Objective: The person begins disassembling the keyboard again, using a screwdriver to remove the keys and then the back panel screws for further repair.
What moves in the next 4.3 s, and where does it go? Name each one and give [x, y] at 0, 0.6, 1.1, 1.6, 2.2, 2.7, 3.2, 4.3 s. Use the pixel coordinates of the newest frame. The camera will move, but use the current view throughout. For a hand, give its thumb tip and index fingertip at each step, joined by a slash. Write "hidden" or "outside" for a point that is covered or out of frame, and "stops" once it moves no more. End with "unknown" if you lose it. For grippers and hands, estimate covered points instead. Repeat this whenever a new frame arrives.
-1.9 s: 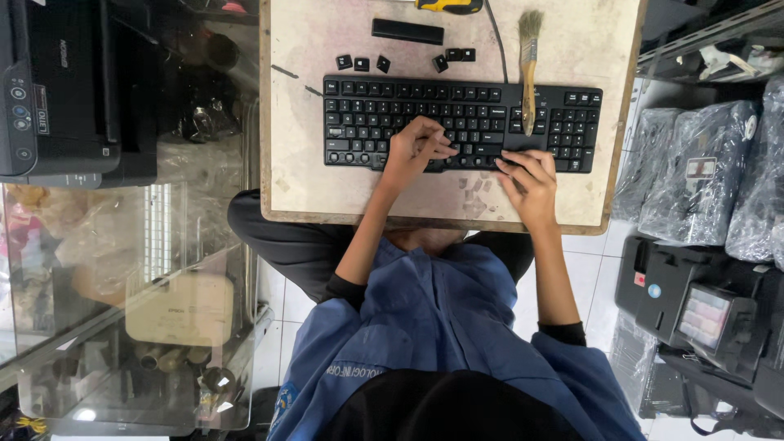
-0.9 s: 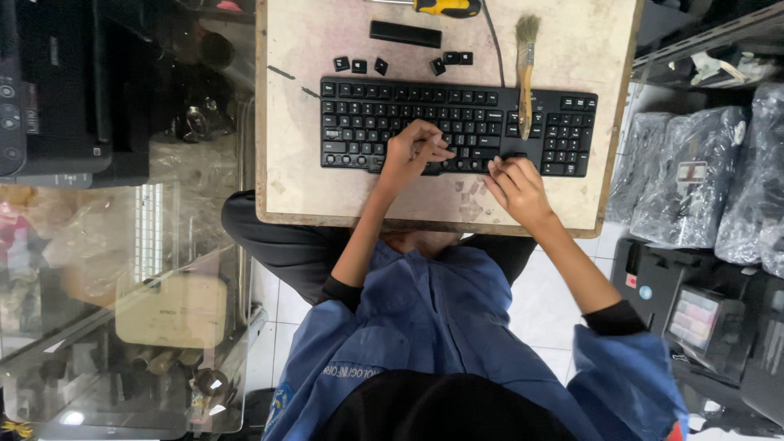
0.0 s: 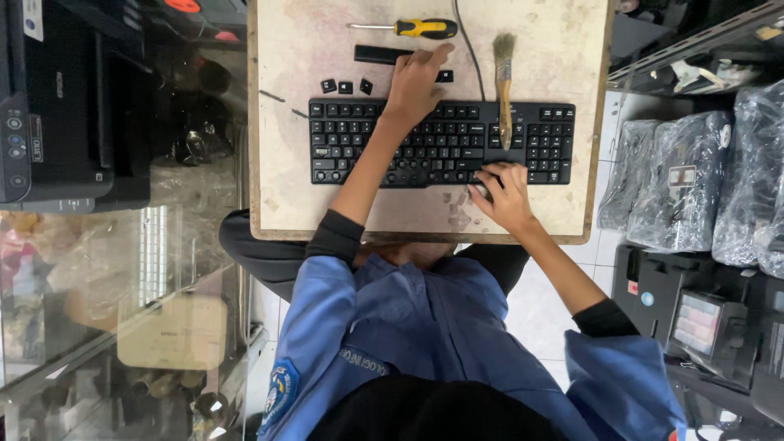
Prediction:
wooden-handled paintbrush: [503, 89] [503, 89] [505, 91] [543, 141] [515, 152] [491, 186] [490, 174] [517, 136]
small black keycap: [446, 76] [450, 104] [434, 137] [440, 142] [445, 143] [449, 144] hidden [461, 156]
left hand: [437, 86]/[451, 47] [439, 108]/[450, 87] [425, 139]/[436, 119] [434, 146]/[444, 125] [445, 150]/[450, 129] [440, 154]/[445, 133] [448, 156]/[450, 139] [463, 162]/[466, 138]
right hand: [471, 185]/[478, 176] [506, 192]/[500, 165] [516, 98]/[497, 88] [573, 114]/[535, 131] [481, 128]/[469, 141] [464, 150]/[448, 163] [481, 133]/[474, 155] [480, 162]/[476, 154]

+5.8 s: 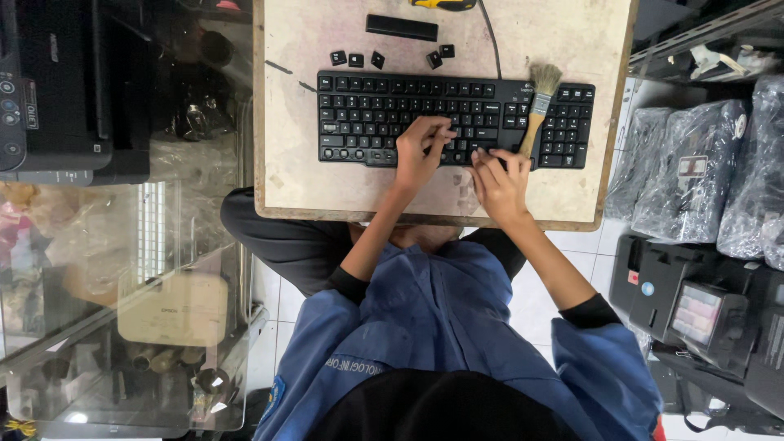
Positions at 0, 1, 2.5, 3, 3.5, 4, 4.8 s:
wooden-handled paintbrush: [534, 118] [534, 118] [541, 145] [516, 151] [514, 170] [503, 155] [525, 119]
small black keycap: [447, 51] hidden [438, 129] [447, 129] [435, 132] [429, 130] hidden
left hand: [441, 128]/[449, 121] [436, 59]/[452, 43] [433, 131]/[442, 114] [441, 132]/[446, 119] [431, 138]/[432, 128] [426, 135]/[425, 124] [438, 148]/[441, 135]
right hand: [470, 164]/[472, 159] [466, 173]/[468, 170] [500, 128]/[500, 122] [482, 128]/[485, 119] [472, 150]/[464, 160] [462, 133]/[463, 123] [518, 100]/[528, 80]

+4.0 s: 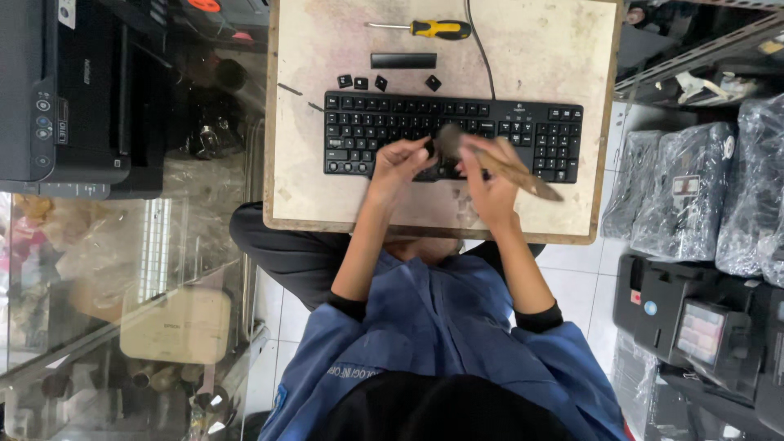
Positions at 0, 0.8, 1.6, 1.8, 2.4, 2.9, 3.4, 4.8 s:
wooden-handled paintbrush: [499, 165] [519, 135] [506, 130] stops
small black keycap: [430, 146] hidden [445, 163] [453, 164] hidden hidden hidden hidden
left hand: [427, 151]/[426, 141] [439, 162]/[441, 151] [444, 169]/[444, 146] [436, 159]/[435, 145] [445, 188]/[441, 123] stops
right hand: [460, 146]/[461, 137] [512, 118]/[521, 100] [447, 171]/[444, 168] [460, 166]/[458, 160] [461, 171]/[458, 172] [460, 173]/[458, 175] [460, 174]/[457, 175] [453, 178]/[460, 178]

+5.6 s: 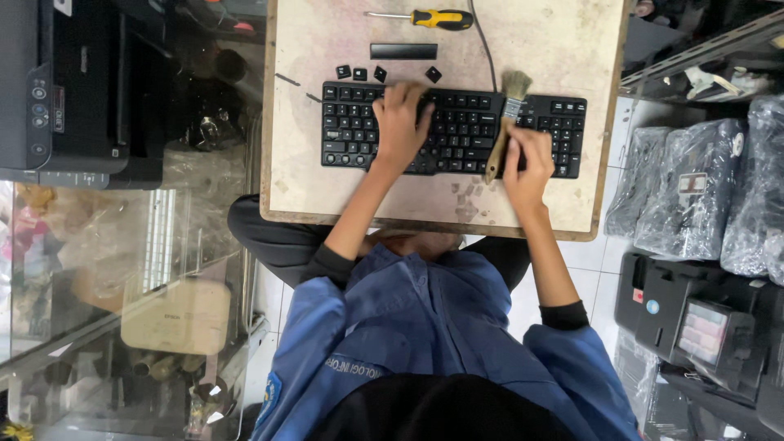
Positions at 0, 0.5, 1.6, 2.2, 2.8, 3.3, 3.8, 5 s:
wooden-handled paintbrush: [505, 126] [507, 126] [532, 181] [510, 157] [513, 169] [516, 126] stops
small black keycap: [434, 74] [442, 71] [442, 144] [445, 142] [450, 147] [425, 129] [439, 142] hidden
left hand: [433, 108]/[425, 92] [449, 76]/[443, 67] [444, 148]/[445, 119] [447, 147]/[446, 120] [453, 156]/[450, 132] [424, 133]/[421, 119] [436, 149]/[437, 132] [400, 54]/[402, 29]
right hand: [515, 140]/[506, 128] [518, 144]/[495, 129] [499, 163]/[517, 163] [475, 139]/[476, 152] [491, 147]/[480, 161] [525, 148]/[516, 120] [439, 155]/[439, 153] [438, 173]/[442, 162]

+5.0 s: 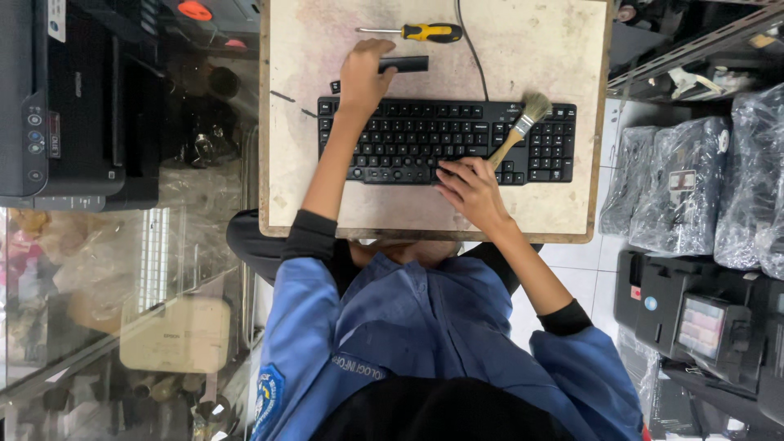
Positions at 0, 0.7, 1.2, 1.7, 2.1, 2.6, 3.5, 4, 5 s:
wooden-handled paintbrush: [513, 136] [513, 136] [513, 136] [513, 136] [516, 135] [514, 140] [551, 173] [527, 174] [496, 190]
long black spacebar: [396, 65] [403, 52] [419, 159] [429, 144] [451, 130] stops
small black keycap: [372, 88] [372, 88] [372, 88] [372, 88] [372, 88] [380, 80] [386, 96] hidden hidden
left hand: [392, 70]/[394, 46] [403, 49]/[411, 25] [402, 124]/[431, 135] [410, 131]/[440, 127] [367, 93]/[376, 73] [371, 79]/[373, 82] [399, 95]/[400, 90] [401, 133]/[410, 116] [429, 169]/[429, 158]
right hand: [436, 185]/[439, 173] [435, 180]/[438, 176] [437, 183]/[438, 178] [432, 167]/[438, 158] [475, 145]/[473, 140] [523, 155]/[507, 139] [545, 176]/[548, 161] [521, 169]/[519, 162] [456, 178]/[450, 171]

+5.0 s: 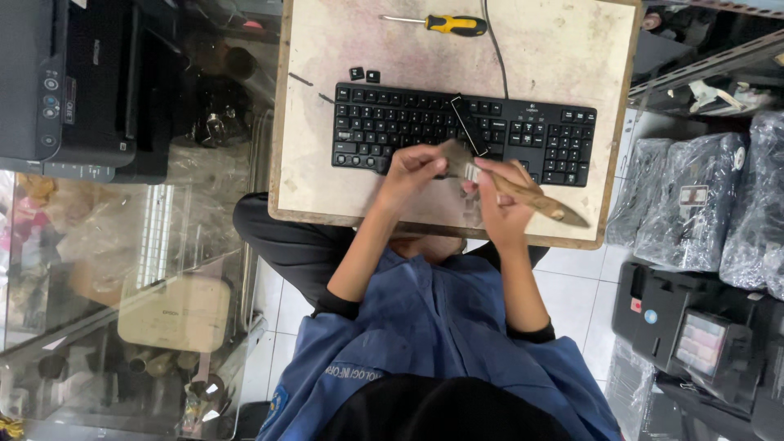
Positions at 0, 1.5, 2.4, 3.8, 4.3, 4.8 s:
wooden-handled paintbrush: [514, 187] [565, 198] [549, 197] [388, 118] [393, 91] [405, 81]
left hand: [445, 163]/[446, 151] [365, 164]/[371, 154] [367, 165]/[370, 170] [364, 174]/[368, 167] [370, 179]/[371, 170] [372, 181]/[370, 172]
right hand: [475, 172]/[469, 164] [558, 182]/[556, 170] [537, 179]/[534, 170] [379, 124]/[369, 125] [376, 95]/[374, 100] [393, 86]/[389, 81]

